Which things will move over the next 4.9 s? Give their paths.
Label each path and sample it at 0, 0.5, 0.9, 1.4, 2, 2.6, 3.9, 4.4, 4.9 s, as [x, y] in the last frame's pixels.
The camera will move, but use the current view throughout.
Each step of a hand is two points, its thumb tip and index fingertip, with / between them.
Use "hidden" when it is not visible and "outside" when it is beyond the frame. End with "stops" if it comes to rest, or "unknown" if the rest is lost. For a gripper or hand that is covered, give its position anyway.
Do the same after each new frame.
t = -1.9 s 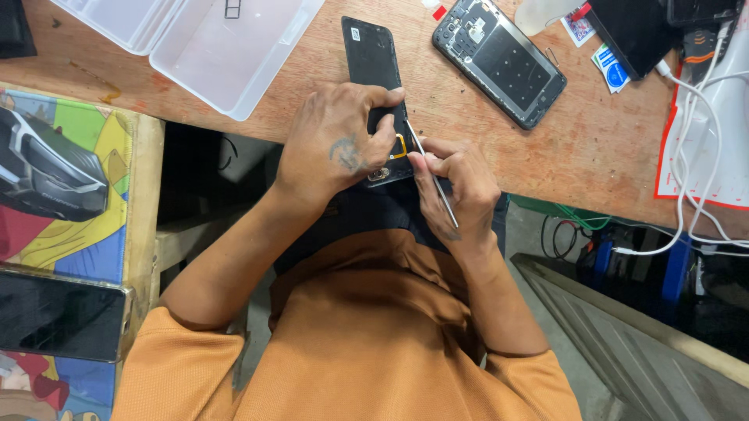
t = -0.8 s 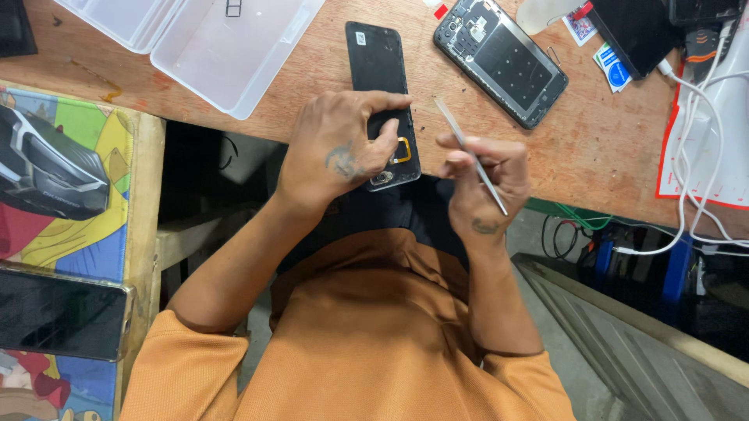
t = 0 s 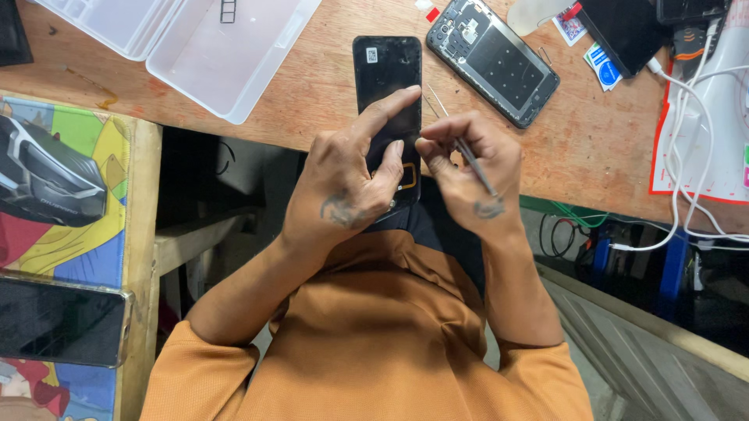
black phone back cover: [390, 124] [389, 119] [379, 115] [386, 122] [393, 122] [381, 114] [378, 110] stops
metal tweezers: [462, 145] [461, 147] [471, 163] [469, 142] [452, 141] [474, 141] [425, 176] [431, 162] [448, 169]
left hand: [393, 152]/[412, 92] [395, 145]/[408, 82] [385, 134]/[395, 76] [392, 137]/[402, 68] [397, 152]/[413, 82] [390, 131]/[391, 72] [395, 124]/[394, 95] stops
right hand: [419, 144]/[429, 132] [426, 146]/[449, 138] [441, 162]/[462, 159] [431, 143]/[455, 134] [421, 135]/[444, 133] [459, 143]/[462, 123] [417, 159]/[428, 176] [414, 148]/[428, 165] [431, 152]/[448, 170]

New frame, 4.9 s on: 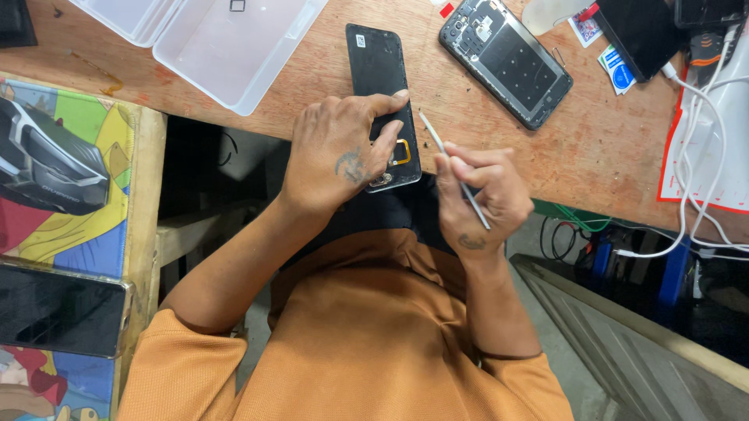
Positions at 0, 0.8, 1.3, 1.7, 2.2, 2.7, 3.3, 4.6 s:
metal tweezers: [455, 171] [426, 158] [426, 162] [431, 164] [434, 167] [439, 164] [444, 157] [434, 151]
left hand: [400, 123]/[400, 94] [399, 120]/[398, 86] [387, 91]/[390, 58] [390, 64]/[389, 30] [391, 66]/[395, 46] [393, 67]/[394, 51] [394, 67]/[397, 54] [392, 69]/[396, 61]
right hand: [439, 153]/[456, 171] [417, 146]/[430, 161] [417, 150]/[431, 163] [420, 151]/[435, 167] [424, 155]/[439, 168] [428, 147]/[443, 162] [431, 139]/[443, 156] [423, 138]/[436, 151]

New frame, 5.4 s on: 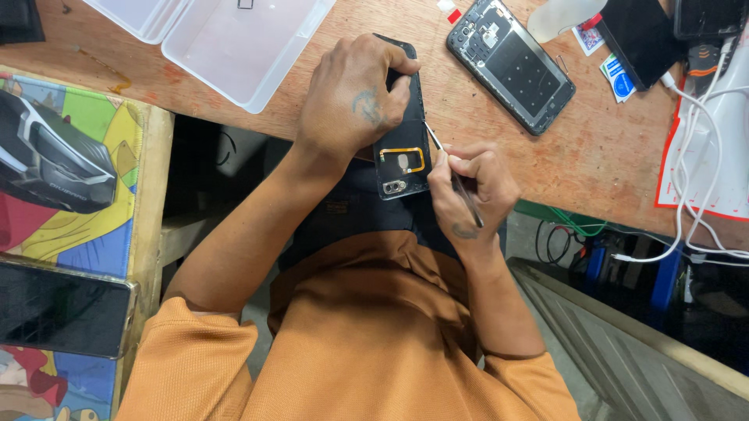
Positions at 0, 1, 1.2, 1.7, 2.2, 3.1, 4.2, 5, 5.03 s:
metal tweezers: [452, 173] [448, 161] [459, 165] [450, 160] [448, 157] [445, 148] [447, 145] [452, 160] [452, 160]
right hand: [444, 152]/[458, 170] [438, 142]/[449, 155] [448, 144]/[459, 162] [439, 140]/[449, 154] [438, 138]/[448, 151] [432, 133]/[444, 141] [435, 128]/[448, 137] [443, 139]/[454, 152] [443, 140]/[455, 153]

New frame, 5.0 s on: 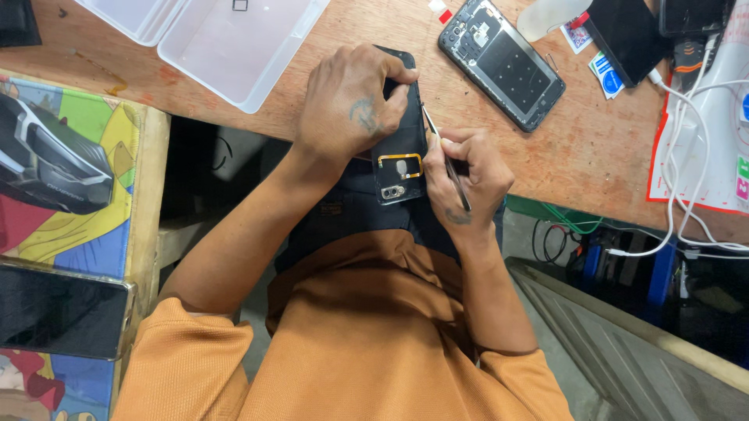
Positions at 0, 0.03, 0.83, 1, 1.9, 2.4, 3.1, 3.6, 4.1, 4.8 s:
black phone back cover: [397, 124] [397, 125] [396, 125] [396, 125] [392, 123] [392, 123] [392, 123] [375, 105] [369, 107] [368, 107]
metal tweezers: [446, 158] [446, 159] [447, 156] [443, 155] [500, 168] [522, 151] [548, 143] [461, 172] [485, 156] [444, 140]
left hand: [406, 85]/[402, 72] [406, 86]/[403, 73] [405, 86]/[406, 75] [405, 86]/[406, 77] [461, 130]/[460, 123] [445, 139]/[427, 142] [443, 95]/[442, 90] [362, 89]/[380, 56] [354, 84]/[373, 65] [352, 90]/[375, 68]
right hand: [436, 138]/[447, 150] [436, 139]/[449, 151] [435, 135]/[448, 149] [433, 133]/[446, 146] [484, 148]/[497, 151] [548, 142]/[533, 154] [576, 170]/[558, 130] [434, 195]/[441, 176] [444, 159]/[454, 144] [408, 178]/[427, 150]

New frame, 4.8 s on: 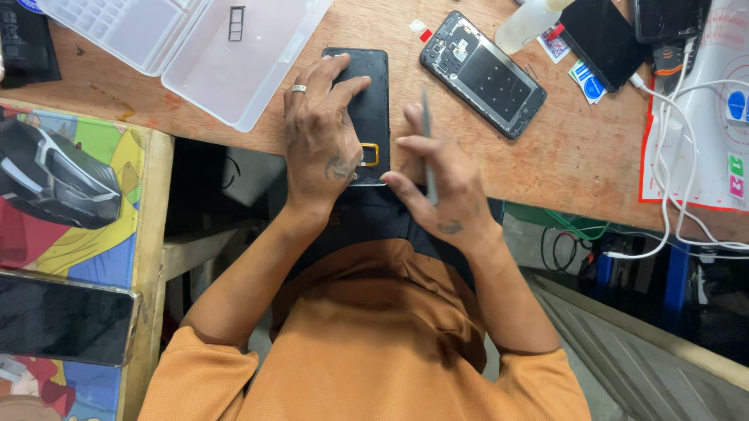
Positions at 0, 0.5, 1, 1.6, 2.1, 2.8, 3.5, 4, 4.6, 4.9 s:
black phone back cover: [357, 117] [361, 118] [361, 118] [363, 116] [361, 118] [380, 119] [383, 128] [377, 144] stops
metal tweezers: [428, 143] [429, 147] [427, 153] [445, 185] [426, 172] [449, 183] [437, 163] [427, 184] [415, 171] [411, 167]
left hand: [342, 102]/[362, 81] [343, 102]/[364, 79] [339, 102]/[366, 77] [339, 105]/[364, 75] [341, 105]/[366, 76] [341, 157]/[323, 120] [380, 174]/[378, 111] [384, 186]/[375, 139] stops
right hand: [397, 179]/[413, 153] [397, 183]/[415, 159] [394, 189]/[411, 164] [390, 196]/[407, 180] [388, 191]/[404, 185] [400, 182]/[420, 179] [454, 175]/[434, 145] [418, 170]/[425, 167] [412, 161]/[417, 161] [404, 158]/[410, 159]

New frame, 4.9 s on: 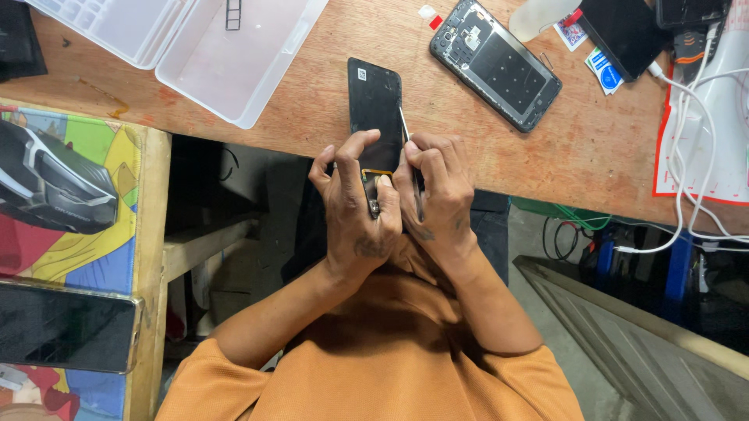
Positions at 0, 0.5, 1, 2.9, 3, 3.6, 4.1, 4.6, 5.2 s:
black phone back cover: [376, 137] [370, 134] [367, 122] [370, 127] [368, 132] [400, 158] [400, 161] stops
metal tweezers: [412, 163] [412, 155] [484, 88] hidden outside [479, 181] [444, 180] [439, 182] [439, 172]
left hand: [382, 186]/[371, 134] [377, 182]/[366, 131] [365, 174]/[349, 114] [374, 171]/[363, 111] [373, 174]/[361, 117] [407, 203]/[394, 155] [402, 191]/[385, 142] [412, 132]/[410, 98] [410, 131]/[411, 98]
right hand: [404, 153]/[411, 155] [405, 147]/[409, 138] [514, 63]/[491, 86] unknown

